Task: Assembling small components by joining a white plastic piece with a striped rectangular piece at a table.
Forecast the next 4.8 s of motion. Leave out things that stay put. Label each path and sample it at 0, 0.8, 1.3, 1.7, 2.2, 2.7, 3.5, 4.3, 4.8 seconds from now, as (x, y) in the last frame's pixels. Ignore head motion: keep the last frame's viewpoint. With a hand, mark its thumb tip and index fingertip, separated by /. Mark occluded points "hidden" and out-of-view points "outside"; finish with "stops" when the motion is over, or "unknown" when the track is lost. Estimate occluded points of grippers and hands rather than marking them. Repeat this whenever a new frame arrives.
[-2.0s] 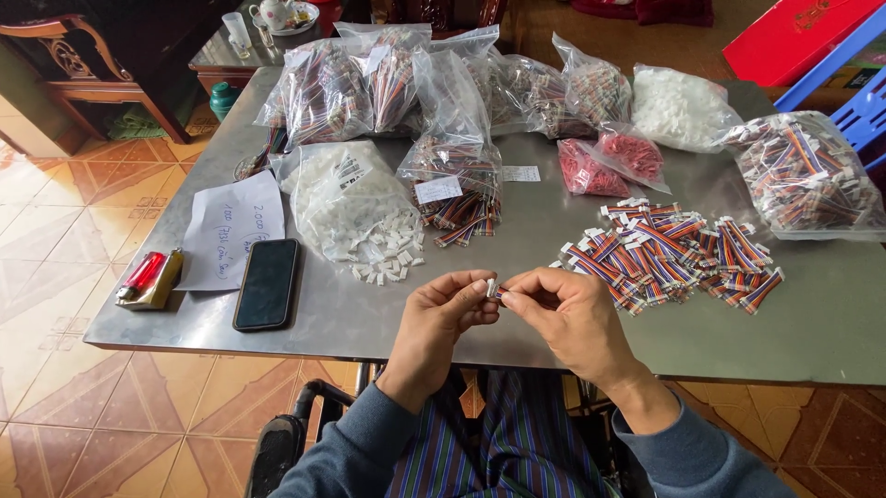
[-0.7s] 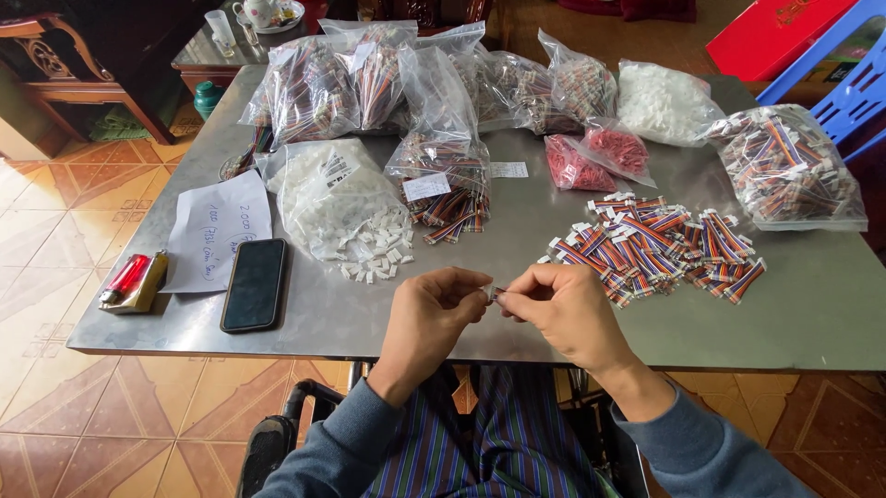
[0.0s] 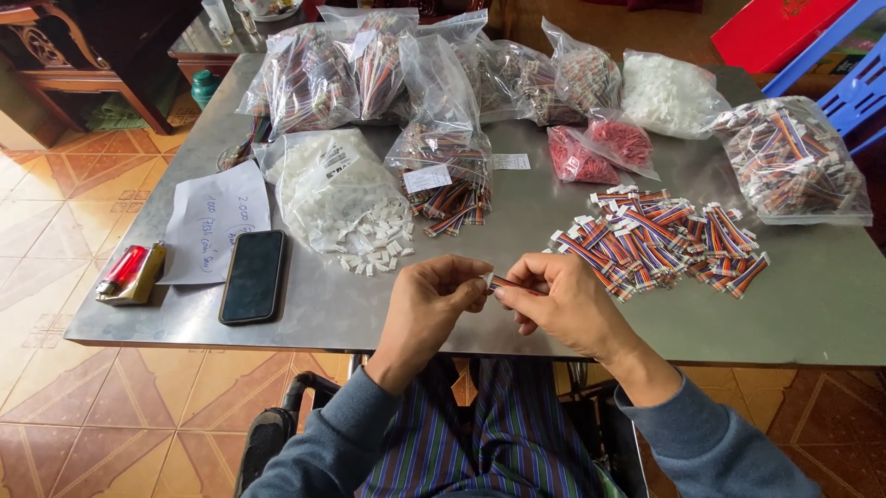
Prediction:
striped ribbon cable: (515, 286) (496, 281) (492, 300) (496, 299) (557, 265) (553, 274) stops
white plastic connector: (490, 281) (481, 278) (489, 291) (512, 275) (537, 259) stops
striped ribbon cable: hidden hidden hidden hidden hidden (487, 252) (496, 295) (503, 347) (493, 291)
left hand: (483, 283)/(488, 267) (477, 280)/(481, 267) (486, 284)/(494, 298) (482, 281)/(489, 299) (434, 236)/(434, 229) (477, 290)/(479, 269) (492, 324)/(482, 282) (499, 309)/(491, 310) (490, 295)/(471, 273)
right hand: (495, 295)/(504, 304) (495, 282)/(492, 295) (489, 296)/(485, 311) (485, 294)/(484, 308) (545, 269)/(553, 255) (473, 276)/(475, 276) (493, 284)/(491, 277) (476, 328)/(490, 338) (488, 292)/(488, 304)

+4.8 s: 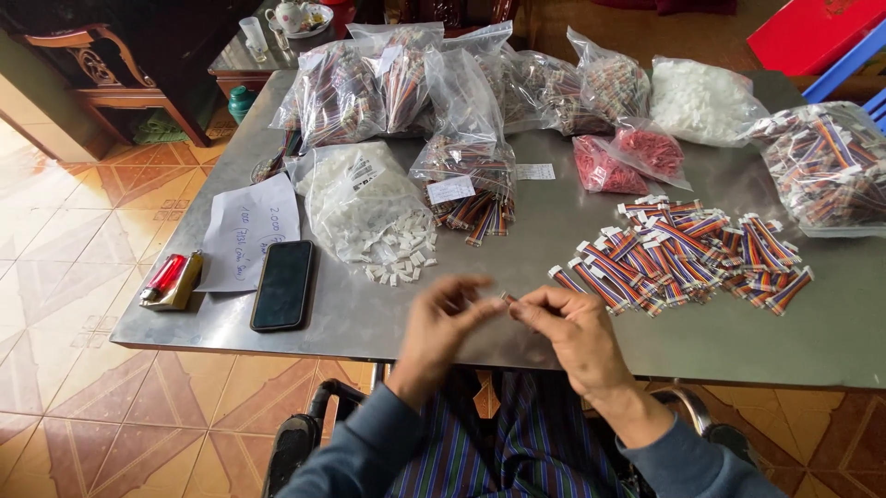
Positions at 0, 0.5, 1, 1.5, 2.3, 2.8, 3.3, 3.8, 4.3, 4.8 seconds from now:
striped ribbon cable: (512, 302) (526, 291) (519, 284) (517, 282) (522, 292) (526, 291) (518, 294) (514, 292) (508, 310) (519, 309)
white plastic connector: hidden hidden (494, 276) (502, 277) (509, 292) (508, 290) (507, 291) (503, 289) (510, 296) (517, 302)
left hand: (509, 305)/(490, 283) (468, 273)/(462, 263) (493, 274)/(498, 267) (497, 274)/(507, 265) (508, 290)/(512, 275) (507, 289)/(510, 274) (502, 290)/(510, 277) (499, 289)/(508, 278) (503, 294)/(510, 309) (516, 290)/(516, 303)
right hand: (507, 302)/(507, 314) (519, 295)/(524, 305) (521, 288)/(521, 296) (521, 289)/(520, 299) (519, 297)/(523, 310) (516, 299)/(521, 312) (511, 297)/(516, 305) (515, 294)/(513, 306) (511, 305)/(507, 320) (517, 302)/(513, 312)

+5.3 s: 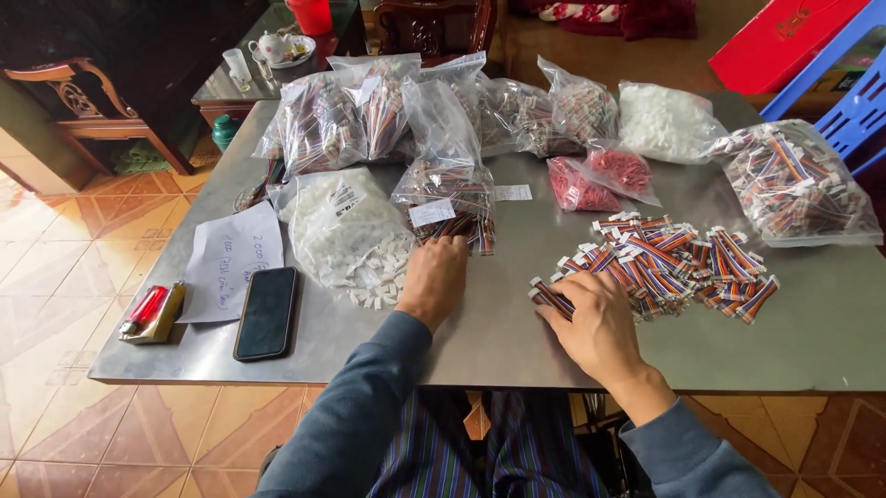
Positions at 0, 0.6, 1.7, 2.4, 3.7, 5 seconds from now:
striped ribbon cable: hidden (486, 295) (477, 334) (502, 322) (507, 307) (515, 317)
left hand: (454, 261)/(457, 254) (487, 323)/(469, 292) (478, 320)/(476, 327) (408, 300)/(395, 293) (487, 300)/(493, 295) (498, 311)/(500, 298)
right hand: (543, 309)/(550, 289) (476, 323)/(474, 326) (468, 343)/(476, 353) (496, 325)/(497, 335) (509, 311)/(514, 327) (511, 320)/(519, 335)

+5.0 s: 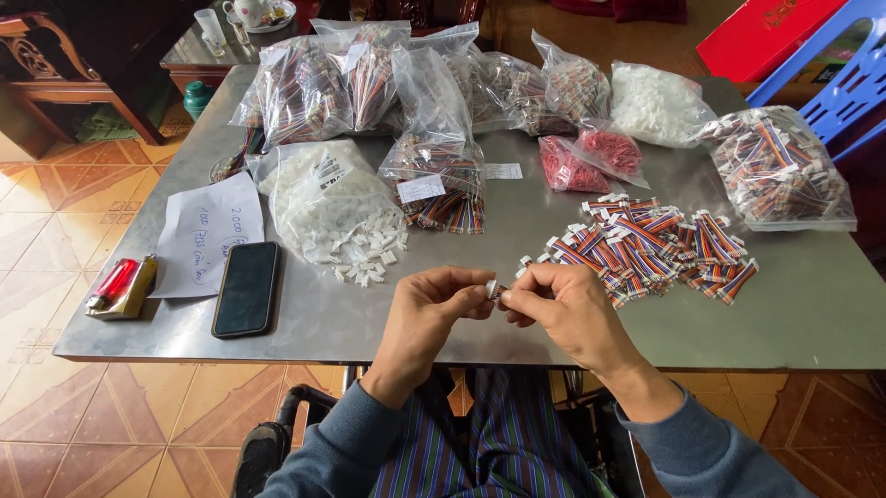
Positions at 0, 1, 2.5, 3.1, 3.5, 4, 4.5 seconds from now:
striped ribbon cable: (504, 295) (497, 276) (485, 303) (547, 278) (544, 281) hidden hidden
white plastic connector: (491, 289) (482, 275) hidden (530, 271) (528, 272) hidden hidden
striped ribbon cable: hidden hidden hidden hidden (444, 217) (451, 257) (484, 282)
left hand: (488, 288)/(489, 275) (477, 279)/(481, 263) (480, 285)/(484, 301) (452, 267)/(443, 268) (428, 227)/(428, 222) (441, 285)/(431, 256) (481, 312)/(461, 274)
right hand: (500, 297)/(508, 313) (496, 281)/(493, 292) (482, 299)/(478, 313) (541, 284)/(546, 269) (526, 284)/(537, 263) (467, 289)/(477, 261) (473, 293)/(473, 294)

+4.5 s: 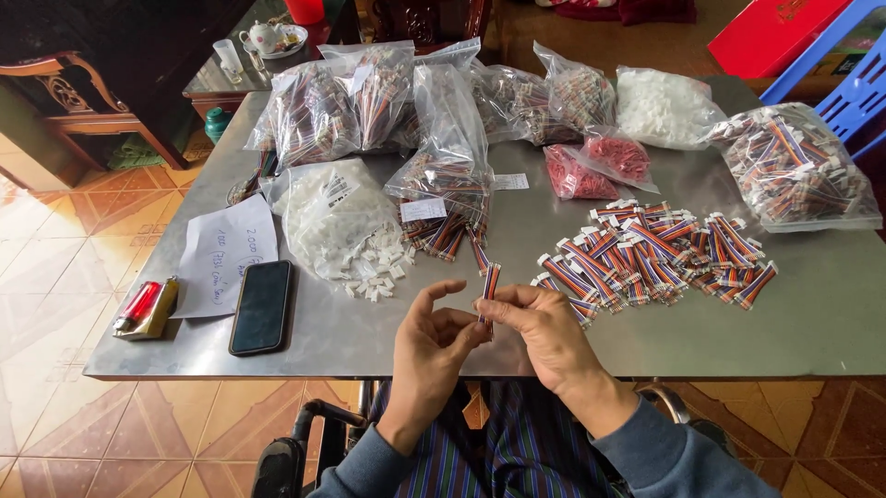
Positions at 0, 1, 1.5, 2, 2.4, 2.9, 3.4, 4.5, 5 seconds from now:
striped ribbon cable: (489, 295) (482, 327) (503, 310) (505, 300) stops
left hand: (486, 324)/(465, 287) (482, 314)/(481, 321) (385, 303)/(386, 285) (404, 299)/(407, 289) (473, 297)/(474, 283) (478, 280)/(486, 277) (482, 283)/(490, 279) (484, 299)/(490, 283) (484, 300)/(488, 285)
right hand: (479, 305)/(478, 306) (480, 333)/(481, 338) (495, 312)/(497, 320) (495, 304)/(499, 314) (498, 303)/(500, 311) (499, 300)/(502, 310) (504, 301)/(505, 312) (500, 301)/(501, 310) (496, 302)/(499, 314)

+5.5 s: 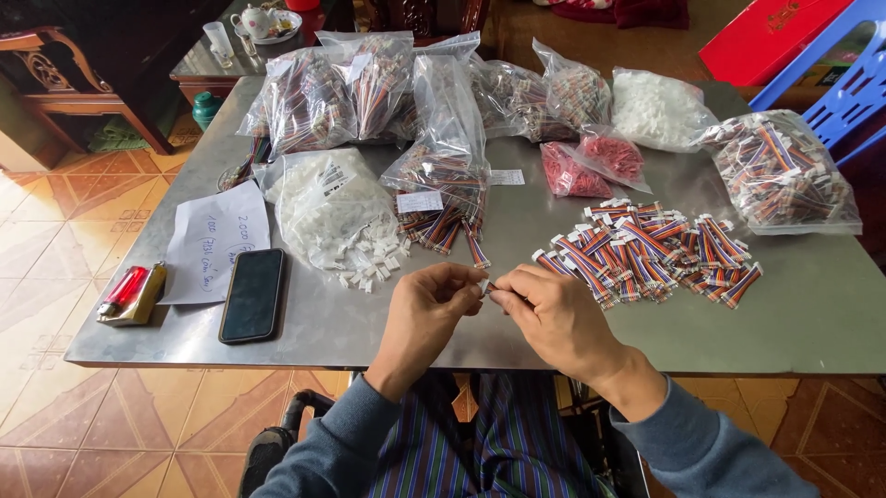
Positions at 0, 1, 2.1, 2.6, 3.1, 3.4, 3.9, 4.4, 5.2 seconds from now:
striped ribbon cable: (497, 289) (486, 312) (545, 282) hidden hidden hidden hidden hidden hidden
white plastic connector: (483, 285) hidden (528, 272) hidden hidden hidden hidden hidden hidden
striped ribbon cable: (476, 246) (476, 246) (450, 245) (488, 275) (489, 304) (484, 324) (488, 348) (502, 356) (494, 305)
left hand: (481, 291)/(485, 277) (473, 293)/(481, 313) (429, 263)/(434, 248) (481, 302)/(457, 289) (482, 328)/(466, 305) (468, 311)/(469, 292) (477, 309)/(477, 312) (479, 313)/(468, 327) (380, 289)/(359, 292)
right hand: (500, 287)/(499, 305) (485, 303)/(485, 319) (531, 289)/(540, 270) (472, 305)/(470, 306) (480, 297)/(482, 296) (471, 313)/(477, 322) (467, 325)/(483, 338) (471, 330)/(498, 344) (481, 305)/(486, 316)

